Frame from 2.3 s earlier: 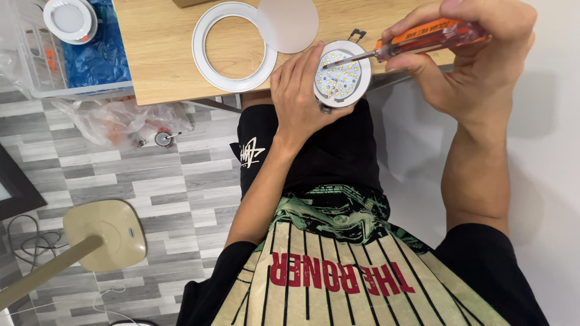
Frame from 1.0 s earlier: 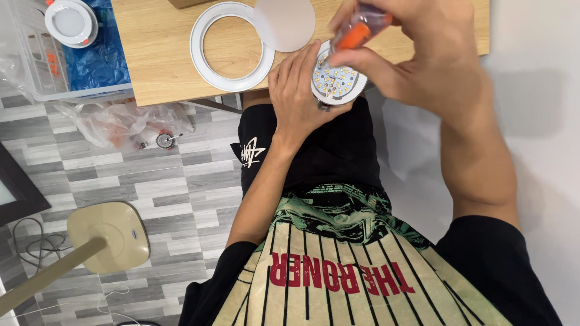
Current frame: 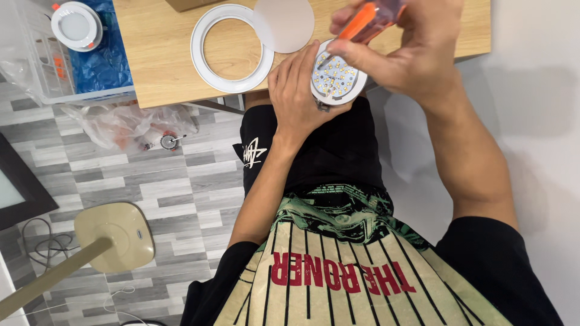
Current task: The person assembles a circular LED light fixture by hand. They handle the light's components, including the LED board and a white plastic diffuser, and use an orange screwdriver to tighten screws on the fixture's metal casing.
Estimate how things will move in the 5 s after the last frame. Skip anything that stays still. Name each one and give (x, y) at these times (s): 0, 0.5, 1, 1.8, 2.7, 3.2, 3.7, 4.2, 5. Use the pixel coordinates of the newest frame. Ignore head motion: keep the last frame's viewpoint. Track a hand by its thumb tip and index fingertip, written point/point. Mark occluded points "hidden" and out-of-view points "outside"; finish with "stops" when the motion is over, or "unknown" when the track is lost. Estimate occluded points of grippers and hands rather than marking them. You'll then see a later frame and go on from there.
orange screwdriver: (361, 27) (396, 34) (468, 90) (391, 156) (375, 129) (370, 122) (370, 120) (337, 151) (338, 133)
dark gray ribbed LED light body: (338, 74) (335, 72) (323, 82) (323, 137) (329, 131) (307, 113) (307, 115) (284, 116) (239, 122)
left hand: (358, 98)/(317, 50) (353, 99)/(314, 51) (340, 116)/(296, 55) (342, 181)/(309, 107) (306, 155)/(306, 124) (283, 129)/(272, 103) (283, 135)/(269, 106) (238, 131)/(244, 99) (215, 167)/(200, 135)
right hand: (329, 50)/(349, 35) (391, 48)/(382, 23) (450, 88)/(465, 72) (357, 151)/(376, 113) (345, 140)/(363, 125) (338, 125)/(363, 130) (337, 130)/(358, 129) (317, 177)/(320, 122) (318, 149)/(313, 126)

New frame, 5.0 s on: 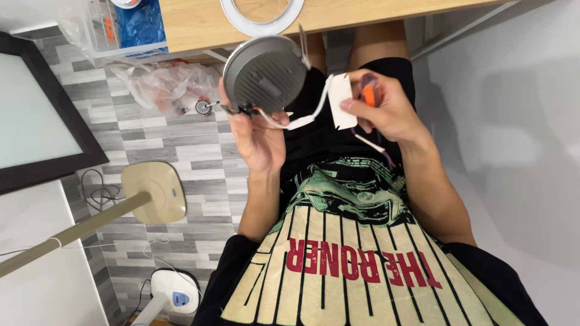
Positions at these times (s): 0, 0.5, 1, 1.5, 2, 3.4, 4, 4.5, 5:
orange screwdriver: (370, 93) (382, 94) (373, 78) (390, 76) (408, 57) (405, 47) (434, 77) (415, 69) (419, 34)
dark gray ribbed LED light body: (265, 75) (269, 98) (272, 96) (274, 75) (290, 38) outside (334, 16) (308, 47) (304, 17)
white LED driver box: (342, 101) (345, 94) (335, 80) (340, 85) (348, 53) (344, 31) (339, 56) (327, 62) (329, 42)
left hand: (238, 120)/(225, 87) (270, 146)/(248, 129) (274, 142)/(256, 120) (278, 121)/(255, 97) (288, 88)/(265, 62) (339, 68)/(332, 33) (328, 91)/(308, 56) (310, 106)/(292, 89) (310, 80)/(299, 61)
right hand: (346, 110)/(342, 85) (352, 101)/(341, 78) (341, 89)/(338, 62) (350, 101)/(344, 71) (354, 57)/(355, 49) (353, 41)/(370, 2) (372, 55)/(407, 17) (357, 57)/(381, 20) (380, 27)/outside

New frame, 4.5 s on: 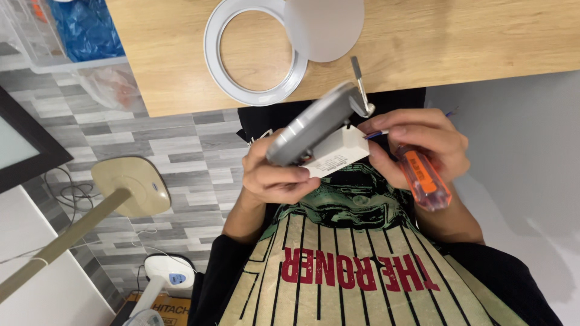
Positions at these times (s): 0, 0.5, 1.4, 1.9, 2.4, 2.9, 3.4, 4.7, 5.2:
orange screwdriver: (420, 175) (427, 147) (482, 24) (481, 28) (477, 23) stops
dark gray ribbed LED light body: (313, 125) (313, 113) hidden hidden hidden hidden hidden hidden hidden
white LED driver box: (335, 152) (339, 141) hidden hidden hidden hidden hidden hidden hidden
large white diffuser disc: (324, 23) (324, 23) (324, 23) (324, 23) (321, 26) (367, 62) (355, 77) (361, 107) (348, 92)
left hand: (316, 181)/(301, 177) (319, 172)/(311, 164) unknown
right hand: (364, 148)/(394, 138) (392, 145)/(419, 90) (419, 5)/outside (420, 11)/outside (412, 10)/outside (407, 60)/(420, 20) (376, 98)/(403, 44) (379, 101)/(396, 95) (382, 105)/(393, 81)

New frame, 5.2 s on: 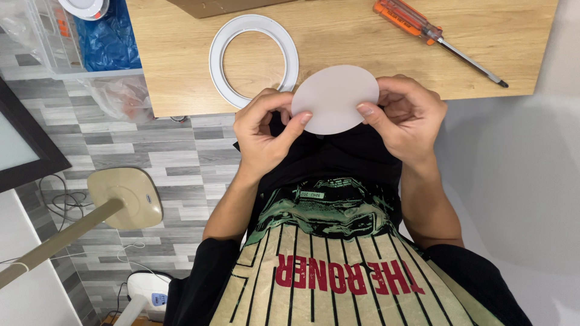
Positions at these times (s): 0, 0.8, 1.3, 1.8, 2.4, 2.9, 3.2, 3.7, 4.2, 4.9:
large white trim ring: (254, 62) (254, 62) (259, 60) (295, 86) (310, 92) (308, 109) (307, 116) (306, 114) (316, 113) (340, 91)
large white diffuser disc: (334, 100) outside hidden hidden hidden hidden hidden hidden hidden outside
left hand: (311, 118)/(301, 102) (286, 101)/(277, 91) (276, 111)/(274, 99) (251, 127)/(251, 108) (271, 120)/(266, 107) (272, 95)/(271, 91) (280, 97)/(275, 102) (278, 100)/(275, 104) (292, 136)/(287, 136) (276, 136)/(278, 131)
right hand: (365, 111)/(374, 90) outside/(417, 4) outside outside/(413, 16) (344, 82)/(353, 52) (339, 103)/(343, 82) (335, 108)/(337, 91) (336, 108)/(336, 92) (349, 110)/(350, 117) (402, 62)/(409, 70)

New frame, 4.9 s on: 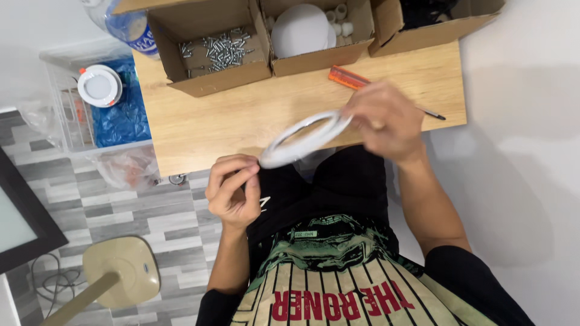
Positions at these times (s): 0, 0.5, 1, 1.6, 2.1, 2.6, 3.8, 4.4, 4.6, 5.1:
small LED light body with orange clips: (100, 86) (100, 86) (100, 86) (100, 86) (99, 92) (99, 84) (284, 152) (295, 120) (302, 107) (296, 102)
small white trim ring: hidden hidden hidden hidden hidden hidden (272, 146) (254, 115) (252, 111) (241, 113)
small white diffuser disc: hidden hidden hidden hidden hidden hidden hidden (268, 112) (285, 121) (292, 113)
left hand: (260, 178)/(262, 174) (310, 203)/(300, 199) (292, 187)/(287, 190) (212, 173)/(204, 178) (116, 84)/(74, 77) (106, 80)/(68, 63) (281, 191)/(264, 121) (226, 125)/(248, 84) (223, 120)/(249, 84) (226, 121)/(222, 96)

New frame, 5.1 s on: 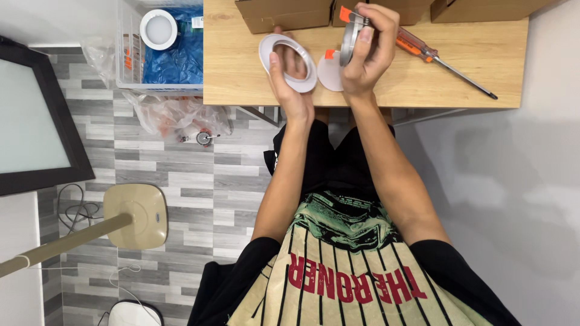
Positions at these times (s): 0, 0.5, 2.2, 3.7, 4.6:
orange screwdriver: (437, 60) (437, 60) (491, 117) (456, 91) (441, 141)
small LED light body with orange clips: (353, 41) (404, 49) (380, 80) (377, 82) (380, 78)
small white trim ring: (287, 63) (301, 63) stops
left hand: (274, 62)/(275, 39) (286, 76)/(265, 59) (387, 124)/(379, 90) (385, 124)/(377, 90) (389, 120)/(374, 86)
right hand: (370, 36)/(362, 17) (443, 47)/(422, 27) (553, 114)/(523, 99) (483, 76)/(470, 67) (452, 132)/(432, 129)

